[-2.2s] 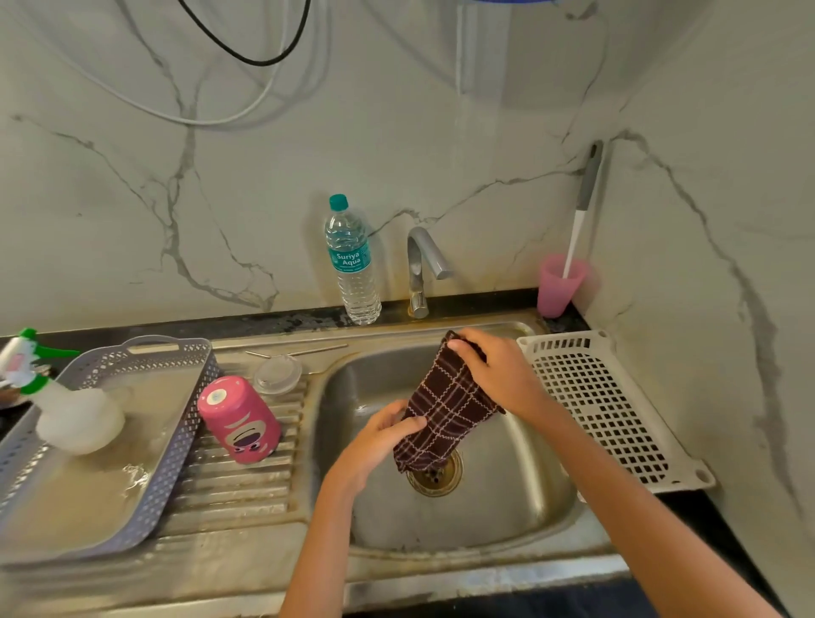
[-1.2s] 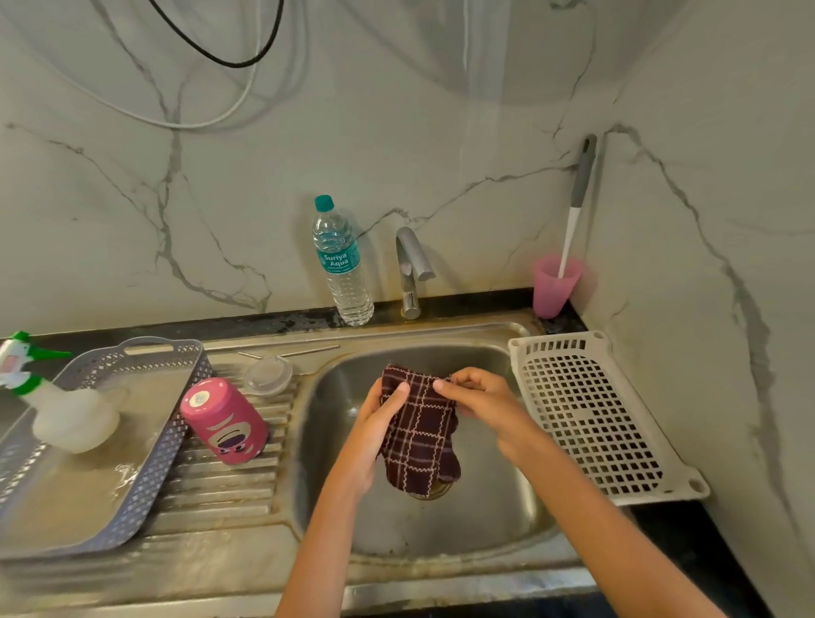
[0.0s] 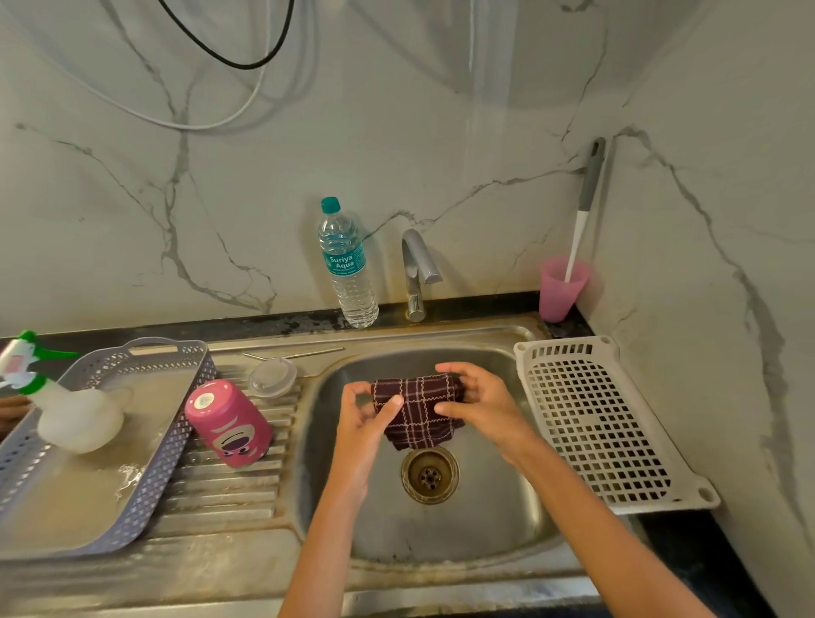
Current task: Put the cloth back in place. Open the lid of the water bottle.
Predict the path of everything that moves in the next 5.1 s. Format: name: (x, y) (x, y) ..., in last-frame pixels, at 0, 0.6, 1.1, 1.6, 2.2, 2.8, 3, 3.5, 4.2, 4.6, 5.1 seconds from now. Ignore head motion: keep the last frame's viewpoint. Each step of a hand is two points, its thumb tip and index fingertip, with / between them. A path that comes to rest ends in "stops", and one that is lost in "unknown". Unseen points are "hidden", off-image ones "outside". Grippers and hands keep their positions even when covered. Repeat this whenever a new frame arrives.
dark maroon plaid cloth: (418, 410) (475, 402) (575, 371) (579, 380) (591, 384) stops
clear water bottle with teal label: (348, 268) (348, 268) (348, 268) (348, 268) (348, 268) (347, 267) (346, 278) (358, 367) (353, 403) (348, 401) (344, 398)
teal bottle cap: (330, 204) (330, 204) (330, 204) (330, 204) (330, 204) (331, 206) (329, 215) (346, 289) (338, 328) (337, 327) (377, 316)
left hand: (402, 398)/(382, 388) (453, 387)/(447, 378) (553, 363)/(528, 343) (562, 377)/(562, 362) (379, 339)/(365, 332) (372, 276)/(341, 260) (370, 286)/(342, 271) (382, 384)/(355, 349) (379, 421)/(353, 384) (373, 421)/(349, 383) (371, 418)/(344, 383)
right hand: (436, 413)/(436, 368) (474, 360)/(485, 348) (583, 350)/(606, 340) (596, 374)/(601, 351) (445, 343)/(441, 344) (385, 311)/(382, 310) (378, 301)/(375, 295) (328, 299)/(344, 284) (353, 337)/(325, 339) (335, 341)/(326, 328) (366, 323)/(377, 315)

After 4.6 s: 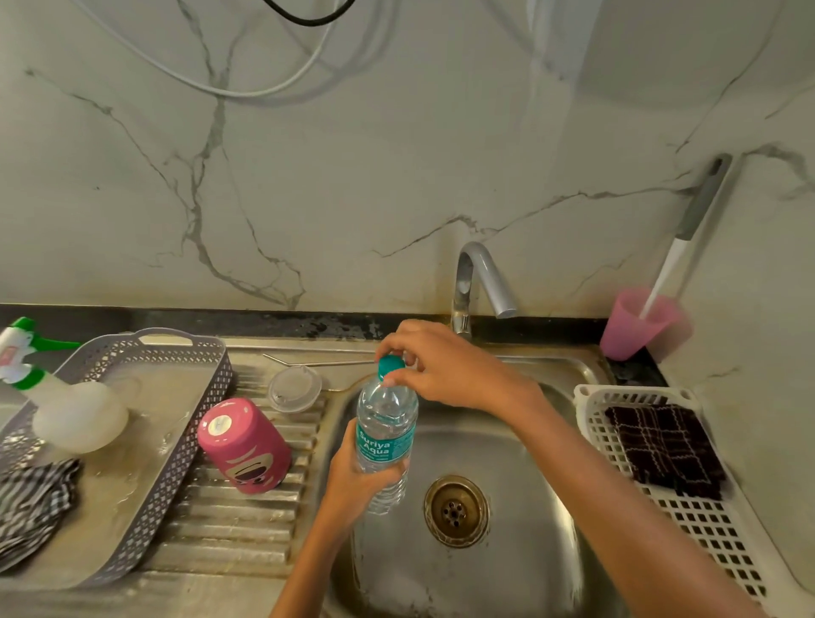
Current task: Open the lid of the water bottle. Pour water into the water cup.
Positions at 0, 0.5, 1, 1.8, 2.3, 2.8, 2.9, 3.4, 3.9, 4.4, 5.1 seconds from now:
clear water bottle with teal label: (385, 441) (379, 435) (377, 397) (408, 433) (417, 469) (432, 461) (443, 460) (514, 428) (548, 402) (547, 386) (559, 372)
teal bottle cap: (391, 367) (426, 342) (403, 329) (403, 336) stops
pink cartoon tumbler cup: (244, 446) (244, 446) (244, 446) (244, 446) (244, 446) (236, 441) (256, 444) (385, 455) (412, 457) stops
left hand: (411, 466)/(385, 416) (408, 461)/(379, 414) (400, 421)/(376, 381) (428, 467)/(403, 417) (302, 443)/(316, 363) (245, 463)/(257, 428) (253, 462)/(268, 409) (406, 506)/(382, 404) (427, 502)/(407, 412) stops
right hand: (382, 378)/(371, 359) (411, 347)/(424, 339) (402, 334)/(405, 334) (376, 464)/(405, 390) (385, 480)/(417, 418) (397, 468)/(433, 409) (409, 466)/(445, 407) (484, 458)/(499, 397) (513, 430)/(515, 365) (520, 426)/(510, 357) (530, 418)/(515, 348)

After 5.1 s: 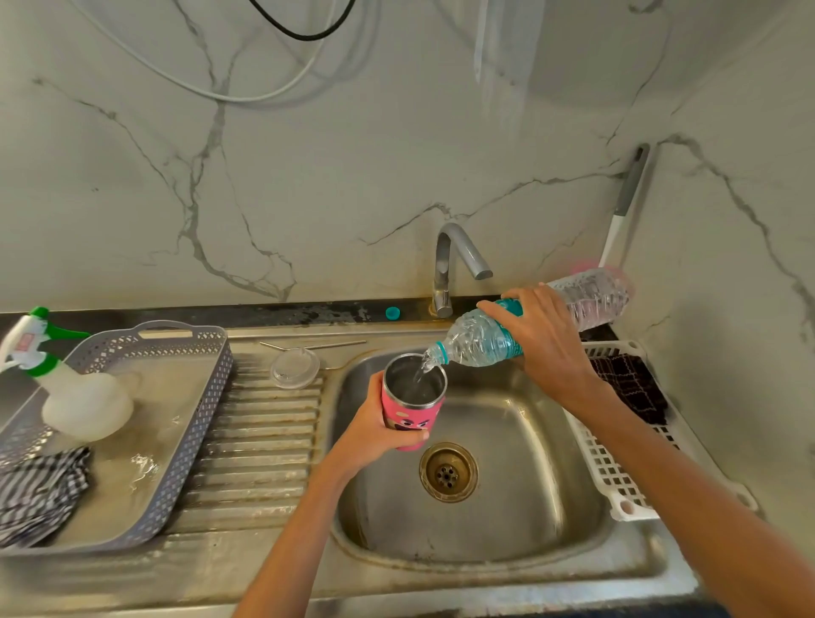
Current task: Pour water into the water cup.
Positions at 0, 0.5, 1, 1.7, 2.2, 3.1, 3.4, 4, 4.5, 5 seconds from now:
clear water bottle with teal label: (528, 320) (526, 317) (523, 315) (527, 317) (520, 318) (514, 319) (512, 326) (465, 367) (443, 390) (423, 396)
pink cartoon tumbler cup: (413, 400) (409, 403) (407, 406) (408, 407) (401, 408) (394, 417) (392, 417) (369, 420) (273, 415) (259, 413)
left hand: (428, 440)/(403, 374) (424, 443)/(400, 377) (423, 444)/(397, 377) (424, 447)/(397, 381) (420, 450)/(392, 382) (412, 459)/(386, 392) (414, 458)/(385, 392) (395, 464)/(360, 393) (315, 448)/(259, 396) (300, 440)/(241, 392)
right hand: (508, 364)/(491, 304) (509, 362)/(486, 302) (512, 363)/(483, 305) (517, 367)/(483, 305) (512, 367)/(475, 308) (503, 367)/(470, 309) (495, 375)/(466, 316) (442, 392)/(444, 328) (422, 412)/(443, 352) (393, 407)/(418, 353)

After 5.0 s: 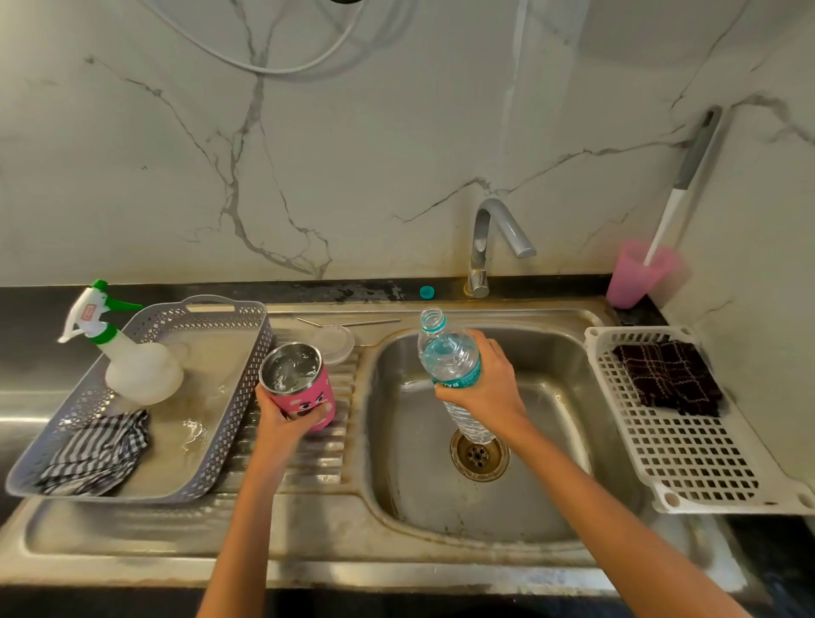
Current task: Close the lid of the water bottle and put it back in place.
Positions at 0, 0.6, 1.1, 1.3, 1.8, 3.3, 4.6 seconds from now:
clear water bottle with teal label: (458, 376) (446, 364) (420, 325) (409, 321) (403, 315) (443, 362) (414, 259)
teal bottle cap: (427, 292) (427, 292) (427, 292) (427, 292) (426, 292) (459, 283) (409, 189)
left hand: (337, 413)/(281, 365) (437, 417)/(375, 341) (446, 363)/(412, 327) (431, 358)/(405, 319) (427, 349)/(400, 314) (465, 395)/(435, 344) (436, 294)/(398, 252)
right hand: (428, 386)/(455, 333) (419, 378)/(446, 326) (427, 337)/(422, 292) (441, 298)/(432, 280) (424, 296)/(423, 295) (452, 290)/(438, 267) (412, 306)/(423, 267)

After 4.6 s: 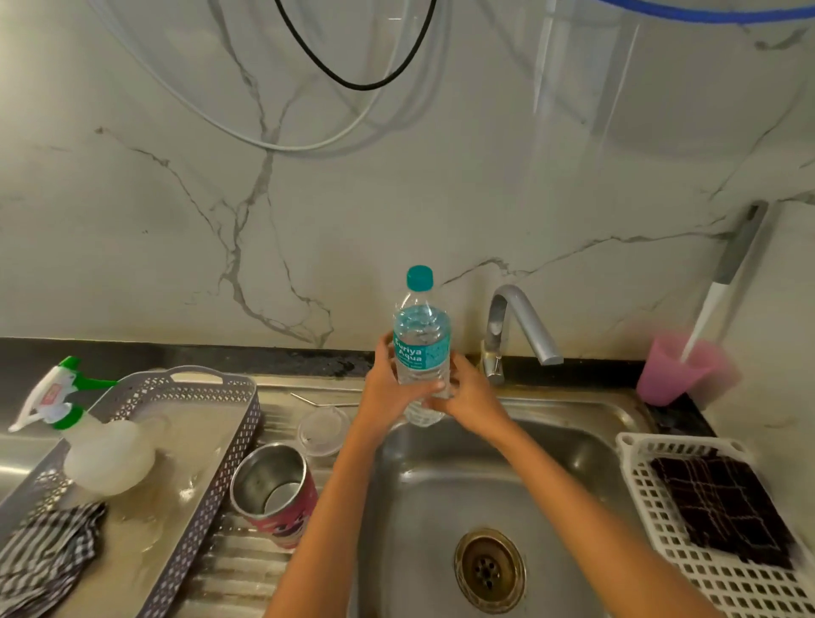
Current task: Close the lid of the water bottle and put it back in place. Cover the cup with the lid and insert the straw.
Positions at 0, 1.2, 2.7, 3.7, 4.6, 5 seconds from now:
clear water bottle with teal label: (422, 350) (419, 311) stops
teal bottle cap: (419, 276) (415, 244) stops
pink cartoon tumbler cup: (275, 494) (275, 494) (339, 485) (434, 517) (415, 505) (398, 495)
clear plastic cup lid: (323, 431) (323, 431) (365, 421) (437, 489) (417, 472) (400, 463)
left hand: (445, 389)/(404, 336) (384, 499)/(383, 478) (384, 516)/(330, 468) (470, 546)/(425, 476) (452, 532)/(400, 456) (435, 525)/(391, 457)
right hand: (416, 401)/(430, 353) (405, 423)/(405, 396) (355, 457)/(348, 386) (415, 541)/(424, 428) (404, 535)/(418, 423) (362, 509)/(408, 420)

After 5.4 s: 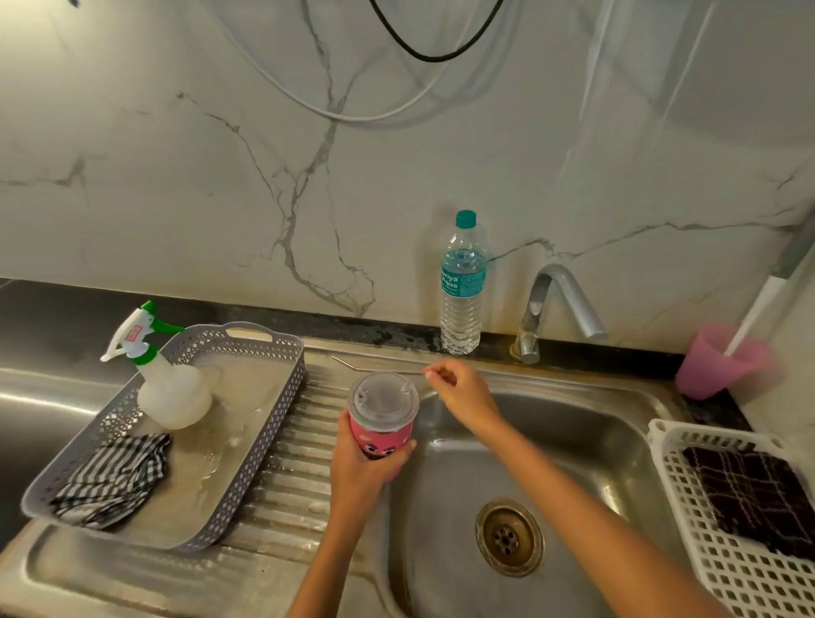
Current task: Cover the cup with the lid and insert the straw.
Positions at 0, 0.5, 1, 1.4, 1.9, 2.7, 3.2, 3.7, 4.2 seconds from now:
pink cartoon tumbler cup: (382, 423) (363, 379) (369, 388) (402, 431) (463, 471) (458, 465) (434, 435) (384, 356) (374, 353)
clear plastic cup lid: (383, 400) (362, 357) (369, 367) (403, 406) (467, 442) (462, 436) (438, 407) (383, 337) (373, 334)
bent metal straw: (386, 372) (387, 359) (389, 348) (489, 352) (509, 377) (445, 404) (417, 374) (363, 308) (354, 303)
left hand: (419, 449)/(372, 400) (393, 398)/(349, 362) (401, 409)/(357, 368) (438, 461)/(393, 406) (492, 511)/(451, 441) (490, 504)/(450, 433) (464, 473)/(426, 405) (396, 390)/(374, 337) (385, 386)/(364, 335)
right hand: (427, 372)/(423, 374) (392, 366)/(394, 378) (405, 356)/(403, 357) (480, 362)/(473, 362) (484, 381)/(487, 368) (483, 426)/(471, 401) (433, 488)/(443, 415) (376, 392)/(398, 341) (369, 386)/(392, 342)

